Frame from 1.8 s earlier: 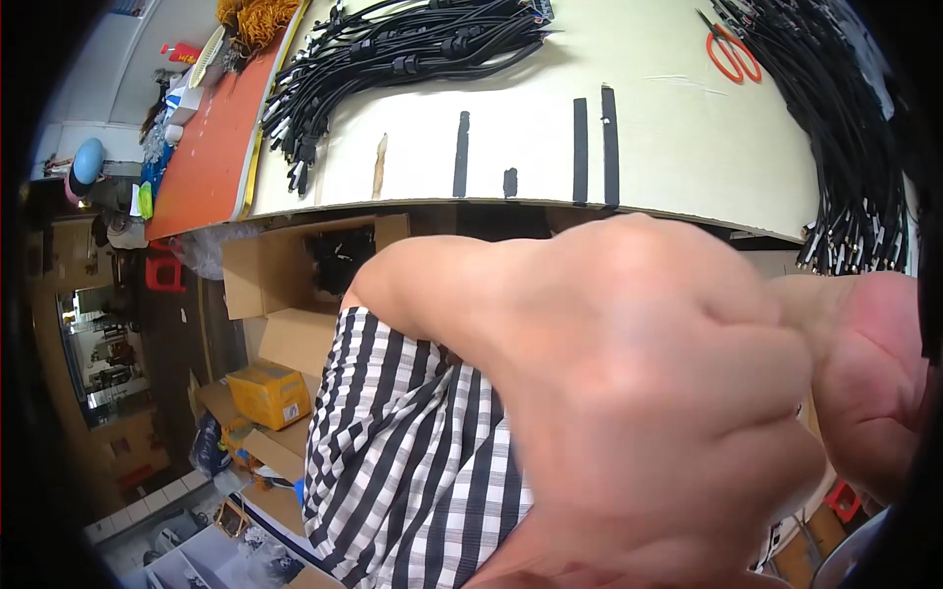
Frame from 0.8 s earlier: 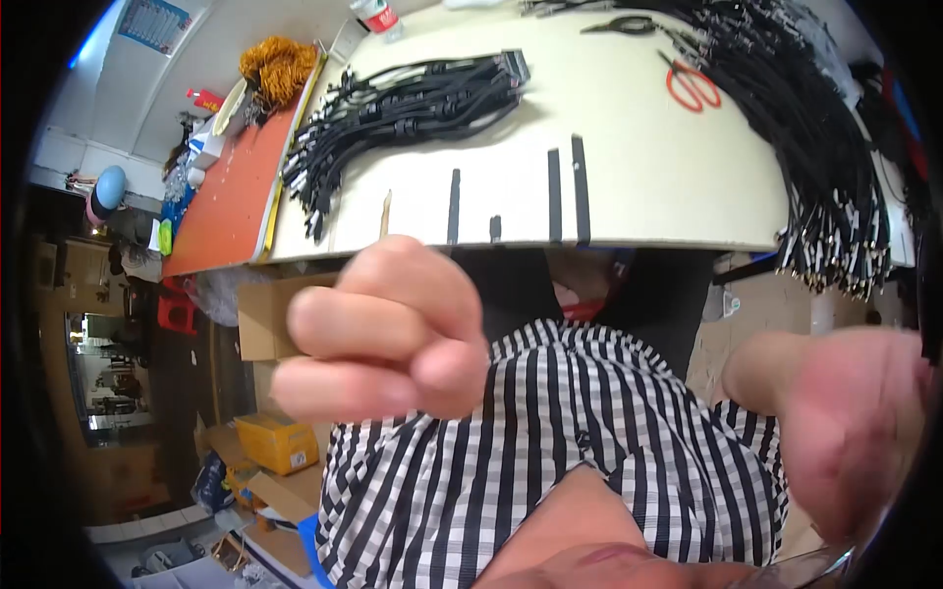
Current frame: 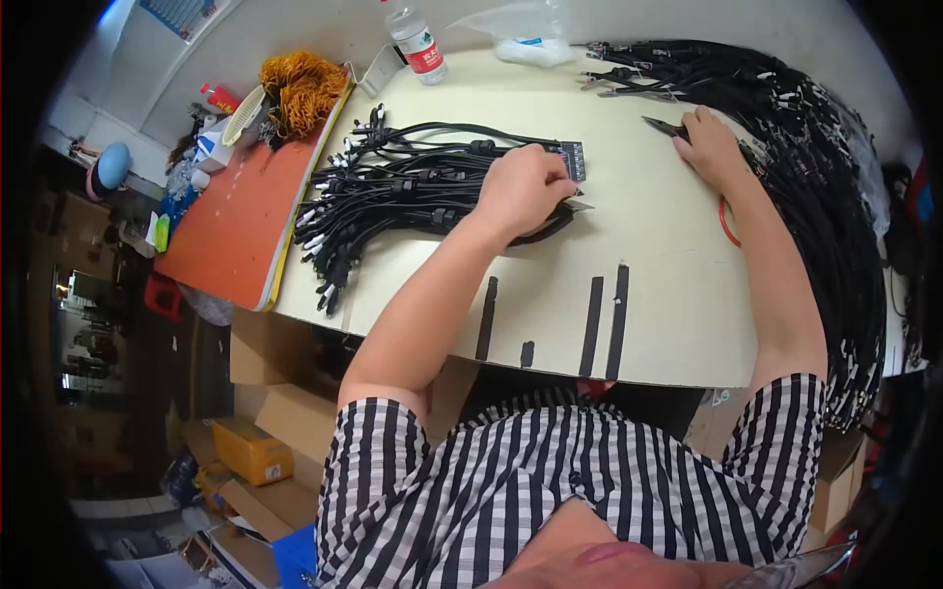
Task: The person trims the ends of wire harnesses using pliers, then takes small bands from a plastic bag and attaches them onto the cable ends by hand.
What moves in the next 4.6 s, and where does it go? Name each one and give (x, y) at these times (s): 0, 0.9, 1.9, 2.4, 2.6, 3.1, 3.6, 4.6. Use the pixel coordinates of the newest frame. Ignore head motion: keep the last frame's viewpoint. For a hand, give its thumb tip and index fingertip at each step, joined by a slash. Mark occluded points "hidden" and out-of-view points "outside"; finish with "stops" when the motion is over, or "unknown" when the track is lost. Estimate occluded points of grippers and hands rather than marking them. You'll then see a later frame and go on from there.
black needle-nose pliers: (673, 131) (548, 109) (540, 168) (538, 171) (537, 174) (611, 162) (528, 152) (531, 167)
black wire harness bundle: (469, 183) (484, 166) (482, 183) (479, 185) (477, 186) (464, 186) (463, 188) (472, 201)
left hand: (563, 183)/(554, 182) (508, 146)/(500, 134) (485, 134)/(485, 131) (480, 133)/(482, 132) (476, 139)/(481, 134) (455, 129)/(456, 122) (456, 129)/(463, 129) (475, 143)/(477, 134)
right hand: (679, 141)/(684, 122) (517, 136)/(525, 123) (548, 188)/(555, 171) (546, 187)/(554, 171) (542, 190)/(549, 180) (625, 173)/(630, 166) (530, 165)/(545, 150) (524, 181)/(538, 169)

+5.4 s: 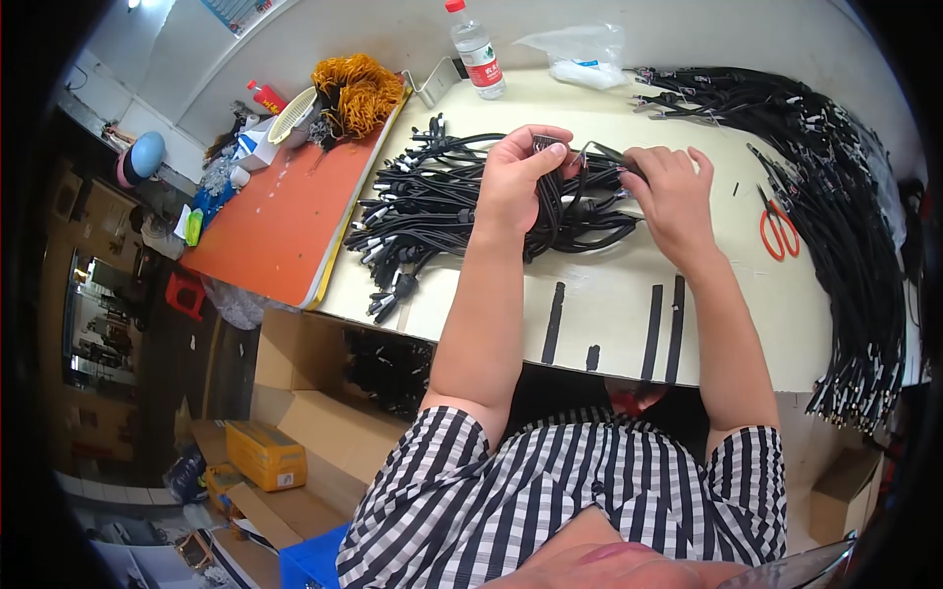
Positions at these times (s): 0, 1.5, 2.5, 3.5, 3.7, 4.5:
black needle-nose pliers: (622, 161) (616, 173) (632, 192) (713, 197) (701, 194) (684, 193)
black wire harness bundle: (551, 240) (551, 240) (551, 240) (551, 240) (551, 240) (602, 239)
left hand: (562, 148)/(566, 134) (557, 143)/(563, 137) (541, 134)/(549, 146) (603, 207)/(609, 226) (615, 233)/(611, 219) (622, 231)/(625, 221)
right hand: (633, 174)/(638, 160) (625, 188)/(622, 168) (641, 210)/(640, 197) (699, 196)/(687, 189) (688, 197)/(677, 190) (681, 213)/(683, 196)

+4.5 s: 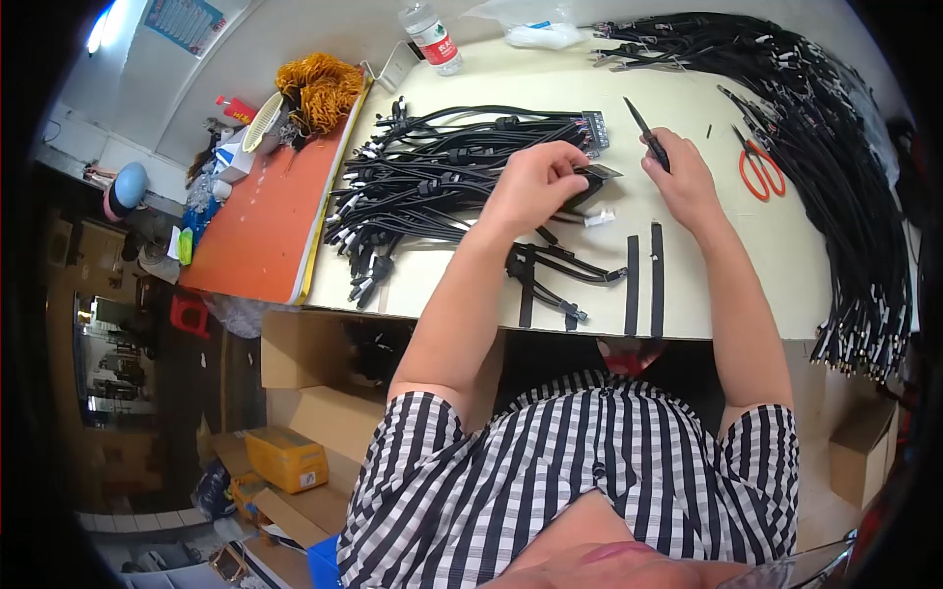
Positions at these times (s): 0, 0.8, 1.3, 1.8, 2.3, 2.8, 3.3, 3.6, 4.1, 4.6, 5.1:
black needle-nose pliers: (650, 138) (593, 150) (637, 153) (657, 188) (587, 150) (567, 147) (589, 130) (568, 143) (574, 158) (580, 143) (572, 148)
black wire harness bundle: (572, 196) (492, 173) (544, 172) (528, 170) (462, 178) (444, 181) (438, 182) (454, 185) (459, 193) (467, 189) (468, 189)
left hand: (585, 184)/(587, 174) (508, 124)/(521, 122) (587, 177)/(582, 168) (579, 171)/(583, 155) (490, 121)/(496, 113) (500, 119)/(498, 113) (491, 123)/(491, 117) (510, 129)/(514, 125) (512, 134)/(518, 128) (512, 127)/(515, 121) (511, 130)/(510, 125)
right hand: (648, 159)/(649, 141) (603, 173)/(595, 145) (672, 163)/(656, 147) (677, 215)/(671, 206) (589, 174)/(593, 148) (563, 160)/(574, 146) (582, 151)/(588, 130) (574, 161)/(573, 137) (569, 178)/(572, 172) (583, 160)/(578, 134) (575, 165)/(576, 145)

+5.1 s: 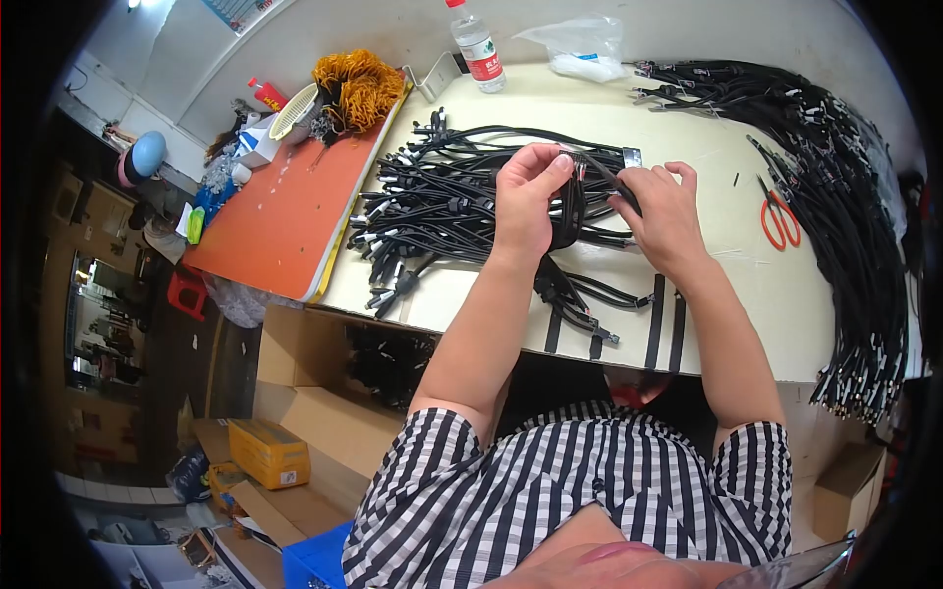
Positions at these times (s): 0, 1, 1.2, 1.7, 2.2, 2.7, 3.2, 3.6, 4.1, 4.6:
black needle-nose pliers: (617, 184) (622, 188) (622, 189) (622, 198) (719, 183) (703, 162) (682, 162) (648, 182) (642, 186) (637, 191)
black wire harness bundle: (567, 215) (569, 215) (569, 216) (573, 221) (591, 278) hidden hidden hidden hidden hidden
black wire harness bundle: hidden hidden hidden hidden (550, 194) (603, 215) (615, 202) (585, 193) (585, 203) (574, 203)
left hand: (565, 159)/(565, 153) (573, 158)/(570, 153) (576, 159)/(574, 155) (575, 166)/(582, 168) (637, 258)/(623, 272) (617, 187)/(619, 165) (624, 190)/(640, 170) (590, 144)/(594, 148) (597, 156)/(598, 151) (581, 157)/(585, 151)
right hand: (618, 200)/(621, 181) (623, 205)/(625, 180) (624, 207)/(628, 186) (622, 213)/(626, 196) (721, 206)/(710, 188) (694, 173)/(686, 166) (676, 183)/(670, 176) (654, 203)/(651, 178) (646, 203)/(645, 184) (640, 208)/(637, 190)

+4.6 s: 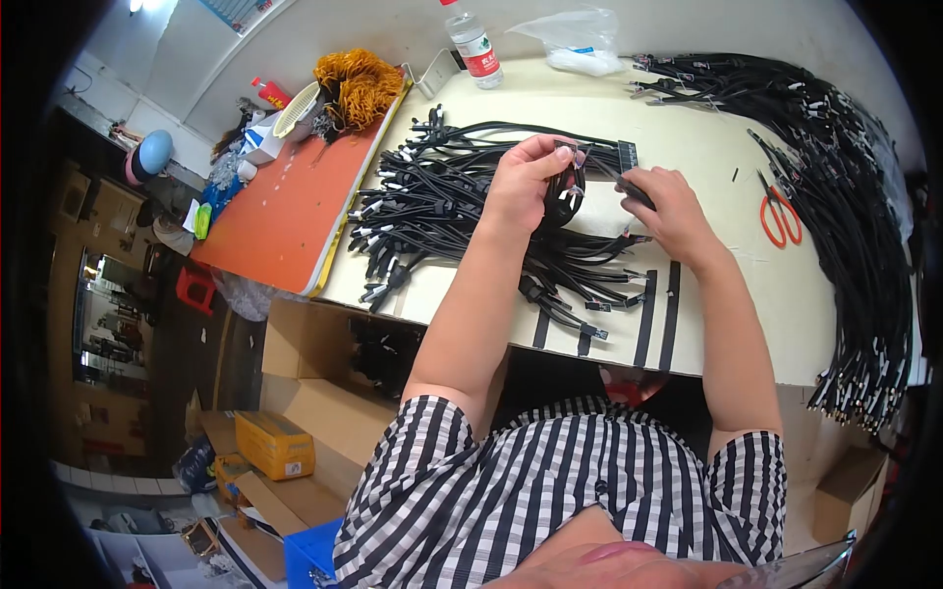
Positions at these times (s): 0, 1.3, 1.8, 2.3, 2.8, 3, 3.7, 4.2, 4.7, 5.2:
black needle-nose pliers: (628, 186) (632, 178) (625, 184) (712, 164) (685, 155) (681, 156) (638, 162) (632, 164) (636, 172) (629, 162)
black wire harness bundle: (563, 199) (574, 187) (573, 193) (573, 276) (568, 245) stops
black wire harness bundle: (498, 134) (498, 134) (498, 134) (498, 134) (551, 140) (612, 142) (569, 155) (567, 157) (569, 161) (565, 166)
left hand: (568, 152)/(573, 146) (584, 154)/(585, 146) (570, 144)/(575, 152) (617, 253)/(613, 262) (617, 179)/(628, 142) (616, 135)/(612, 122) (556, 119)/(566, 127) (552, 121)/(564, 128) (579, 130)/(582, 131) (567, 128)/(571, 129)
right hand: (631, 203)/(627, 185) (636, 193)/(631, 170) (626, 196)/(626, 179) (714, 183)/(712, 168) (678, 176)/(675, 170) (683, 176)/(684, 165) (641, 180)/(642, 159) (637, 182)/(636, 159) (635, 185)/(635, 171) (629, 182)/(629, 161)

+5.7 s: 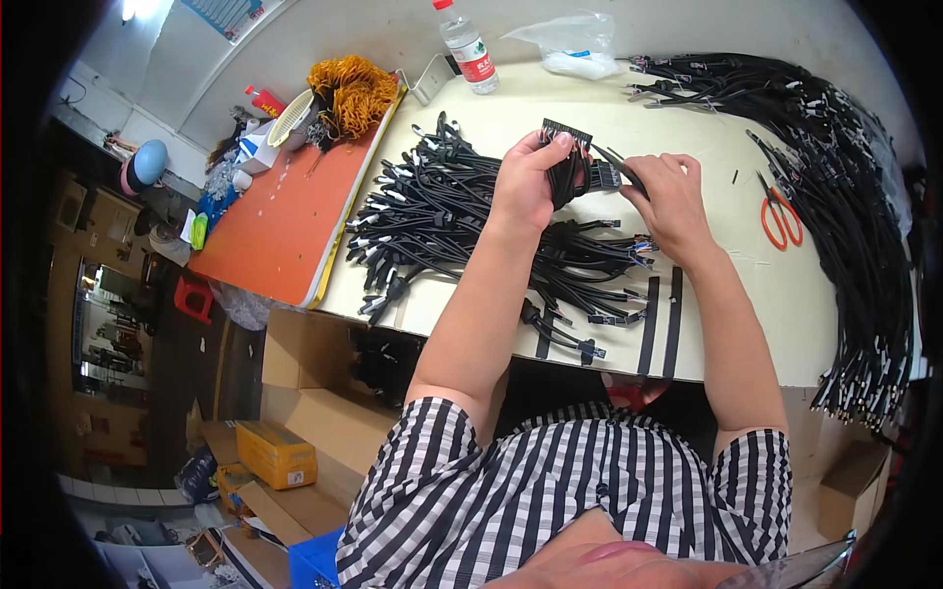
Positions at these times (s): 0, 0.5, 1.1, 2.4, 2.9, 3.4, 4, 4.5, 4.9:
black needle-nose pliers: (628, 174) (623, 179) (635, 169) (639, 165) (632, 173) (637, 172) (656, 162) (638, 176) (643, 180)
black wire harness bundle: (566, 177) (563, 182) (574, 182) (581, 184) (573, 187) (584, 188) (573, 182) (586, 187) (558, 181)
left hand: (567, 136)/(569, 139) (558, 140)/(568, 141) (575, 142)/(576, 136) (589, 147)/(587, 140) (571, 139)/(581, 142) (585, 146)/(583, 142) (573, 141)/(573, 130) (591, 143)/(591, 146) (550, 127)/(560, 139)
right hand: (626, 190)/(628, 169) (622, 191)/(622, 174) (642, 190)/(634, 164) (648, 182)/(639, 149) (632, 191)/(630, 173) (640, 189)/(636, 169) (659, 182)/(654, 153) (641, 190)/(640, 175) (647, 187)/(639, 171)

